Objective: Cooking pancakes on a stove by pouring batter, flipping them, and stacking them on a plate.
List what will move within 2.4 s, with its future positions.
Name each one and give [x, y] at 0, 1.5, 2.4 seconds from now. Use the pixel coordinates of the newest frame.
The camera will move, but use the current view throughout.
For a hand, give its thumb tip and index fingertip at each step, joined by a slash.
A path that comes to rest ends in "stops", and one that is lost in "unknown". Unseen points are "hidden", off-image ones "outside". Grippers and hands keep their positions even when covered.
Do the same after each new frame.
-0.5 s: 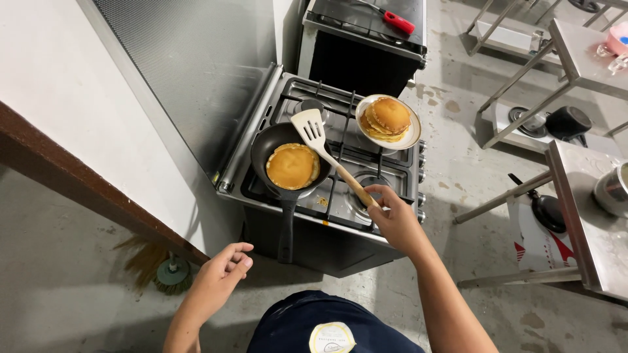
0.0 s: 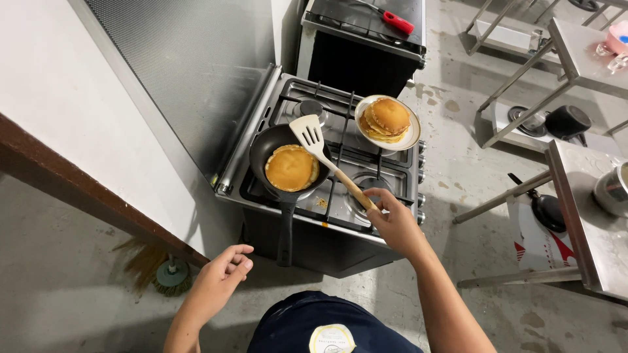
white slotted spatula with wooden handle: [333, 167] [318, 179] [318, 169]
left hand: [250, 262]/[252, 250] [252, 269]/[250, 256] [289, 249]/[280, 239]
right hand: [367, 211]/[365, 195] [356, 181]/[349, 178] [352, 168]/[346, 165]

